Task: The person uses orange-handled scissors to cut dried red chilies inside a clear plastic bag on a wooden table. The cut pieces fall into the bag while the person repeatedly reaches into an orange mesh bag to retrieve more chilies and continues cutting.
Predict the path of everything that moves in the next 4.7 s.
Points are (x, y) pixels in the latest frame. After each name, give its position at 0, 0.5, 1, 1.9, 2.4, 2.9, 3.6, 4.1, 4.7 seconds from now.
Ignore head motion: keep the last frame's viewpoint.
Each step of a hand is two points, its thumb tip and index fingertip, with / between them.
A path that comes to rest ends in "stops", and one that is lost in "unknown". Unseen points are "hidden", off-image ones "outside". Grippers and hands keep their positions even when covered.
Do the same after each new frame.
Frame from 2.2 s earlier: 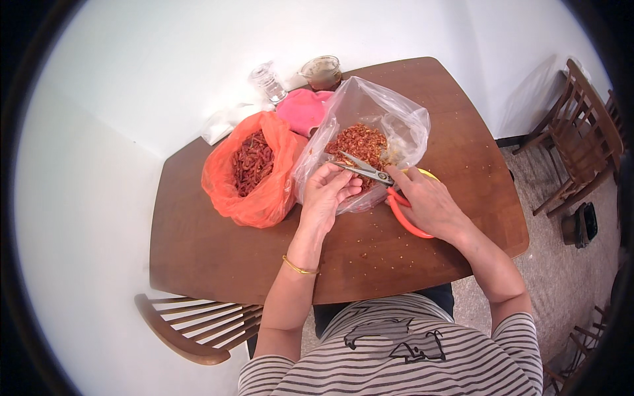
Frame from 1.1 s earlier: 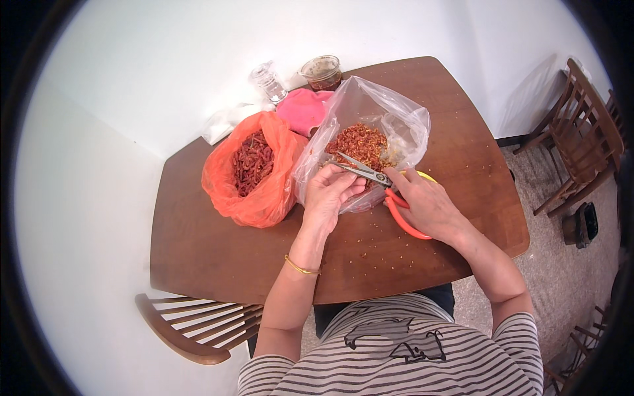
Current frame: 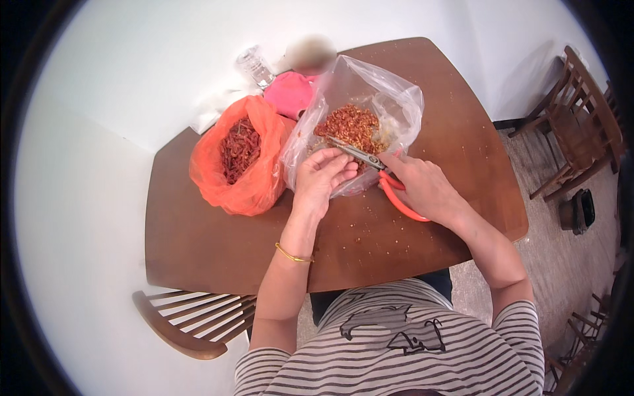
left hand: (343, 156)/(345, 152) (342, 152)/(344, 151) (343, 153)/(346, 152) (345, 151)/(350, 151) (344, 151)/(345, 147) (343, 152)/(345, 151) (258, 136)/(257, 125) (231, 154)/(230, 153) (321, 154)/(321, 140)
right hand: (387, 181)/(389, 163) (387, 181)/(385, 153) (387, 182)/(387, 154) (390, 181)/(387, 153) (392, 180)/(390, 156) (388, 182)/(386, 155) (392, 182)/(391, 156) (390, 186)/(389, 159) (387, 183)/(383, 149)

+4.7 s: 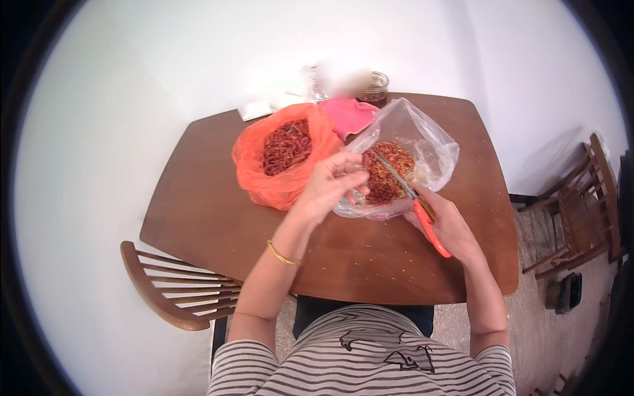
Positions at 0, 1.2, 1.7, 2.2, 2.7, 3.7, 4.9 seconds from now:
dried red chilies: (358, 172) (382, 186) stops
left hand: (364, 174)/(366, 163) (382, 185)/(384, 184) stops

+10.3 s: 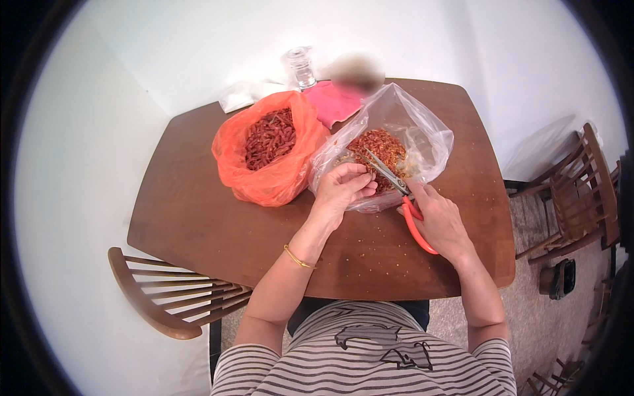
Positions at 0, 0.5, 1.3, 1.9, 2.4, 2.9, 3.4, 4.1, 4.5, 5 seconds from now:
dried red chilies: (371, 174) (373, 177) (374, 174) (372, 173) (370, 170) (371, 170) (358, 165) hidden hidden hidden
left hand: (368, 175)/(369, 172) (370, 177)/(372, 175) (370, 175)/(371, 171) (370, 174)/(370, 170) (367, 172)/(366, 167) (367, 171)/(365, 167) (365, 173)/(354, 163) (331, 151)/(334, 139) (251, 124)/(249, 123) (251, 130)/(249, 124)

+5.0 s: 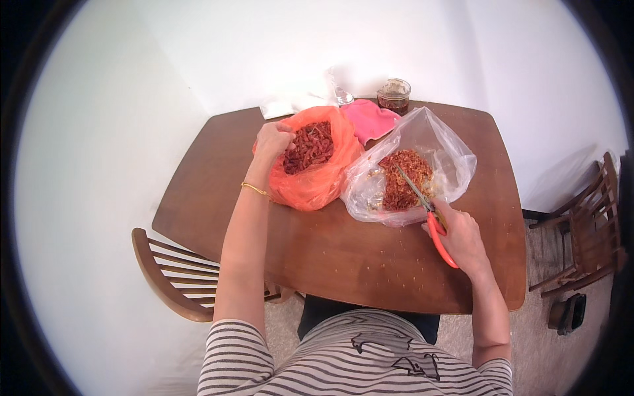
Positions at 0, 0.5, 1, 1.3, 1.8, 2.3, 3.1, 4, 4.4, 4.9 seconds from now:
dried red chilies: hidden hidden (302, 144) (298, 143) (376, 163) (396, 176) (397, 190) (400, 193) stops
left hand: (291, 137)/(289, 132) (292, 136)/(292, 135) (301, 144)/(301, 143) (301, 144)/(302, 139) (365, 156)/(367, 150) (389, 173)/(392, 167) (396, 188)/(396, 187) stops

